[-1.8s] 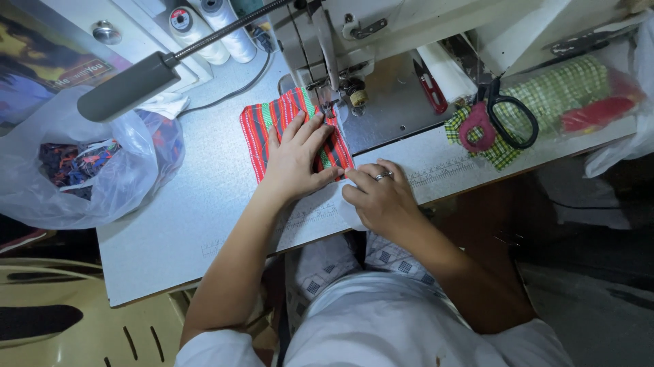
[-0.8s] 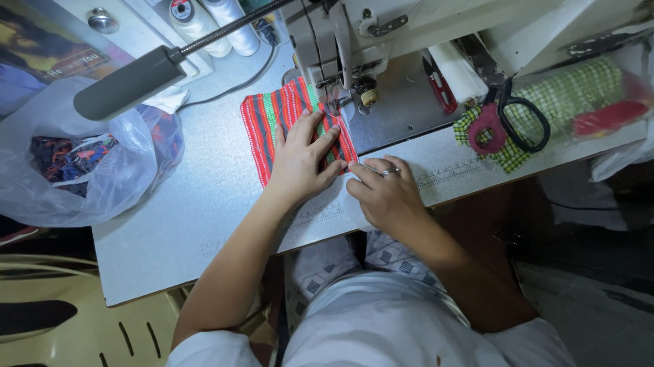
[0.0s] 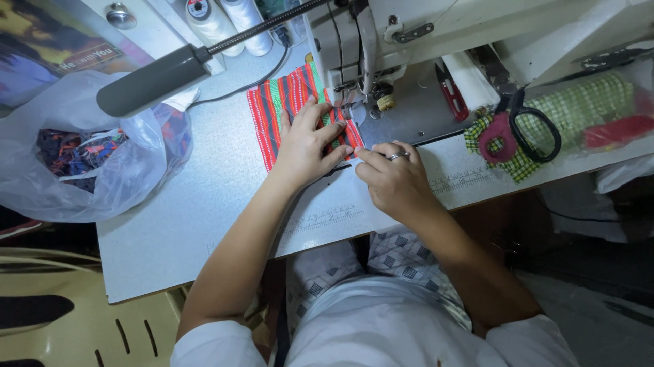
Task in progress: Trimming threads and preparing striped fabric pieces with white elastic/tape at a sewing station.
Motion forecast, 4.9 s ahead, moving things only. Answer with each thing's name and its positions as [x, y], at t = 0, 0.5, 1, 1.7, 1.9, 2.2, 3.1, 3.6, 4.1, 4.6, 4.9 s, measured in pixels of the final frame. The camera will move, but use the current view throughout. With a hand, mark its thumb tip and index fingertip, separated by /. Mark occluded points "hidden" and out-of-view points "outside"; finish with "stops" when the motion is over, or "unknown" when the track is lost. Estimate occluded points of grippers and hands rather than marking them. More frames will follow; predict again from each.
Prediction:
red striped fabric piece: [302, 118] [302, 110] [300, 109] [302, 111] [300, 112] [297, 108] [290, 96] stops
white tape strip: [375, 204] [374, 196] [370, 194] [369, 196] [369, 196] [370, 193] [373, 191] [371, 190] [374, 193] [376, 190] [377, 189]
left hand: [349, 151]/[344, 127] [344, 149]/[344, 126] [343, 149]/[338, 148] [343, 154]/[345, 151] [342, 154]/[348, 149] [342, 147]/[345, 139] [341, 142]/[341, 125] [342, 143]/[343, 127] [340, 142]/[342, 126] [341, 140]/[342, 123] [340, 138]/[342, 119]
right hand: [372, 171]/[362, 171] [379, 171]/[361, 165] [377, 176]/[358, 166] [375, 177]/[357, 165] [377, 174]/[359, 163] [374, 163]/[356, 155] [371, 152]/[353, 144] [372, 150]/[352, 137] stops

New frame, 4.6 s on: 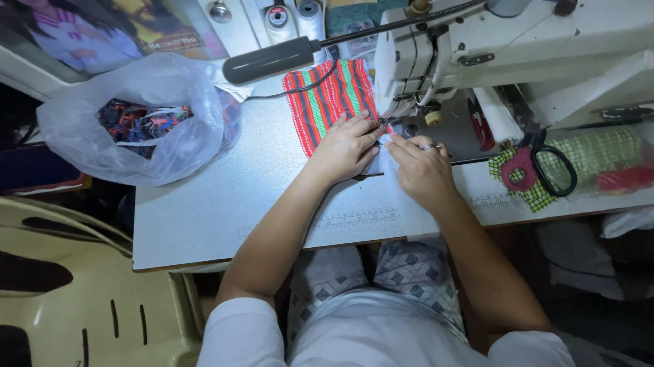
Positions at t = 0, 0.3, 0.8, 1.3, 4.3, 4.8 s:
left hand: [378, 150]/[381, 136] [377, 149]/[381, 132] [355, 162]/[353, 143] [258, 236]/[249, 221] [17, 196]/[19, 175] [6, 193]/[10, 166]

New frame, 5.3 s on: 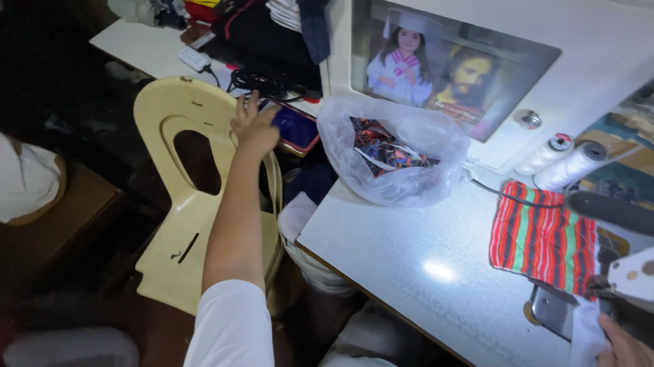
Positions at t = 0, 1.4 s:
white tape strip: [587, 334] outside
left hand: [266, 138]/[283, 107] [616, 292]/[645, 280]
right hand: [607, 345]/[604, 315] outside

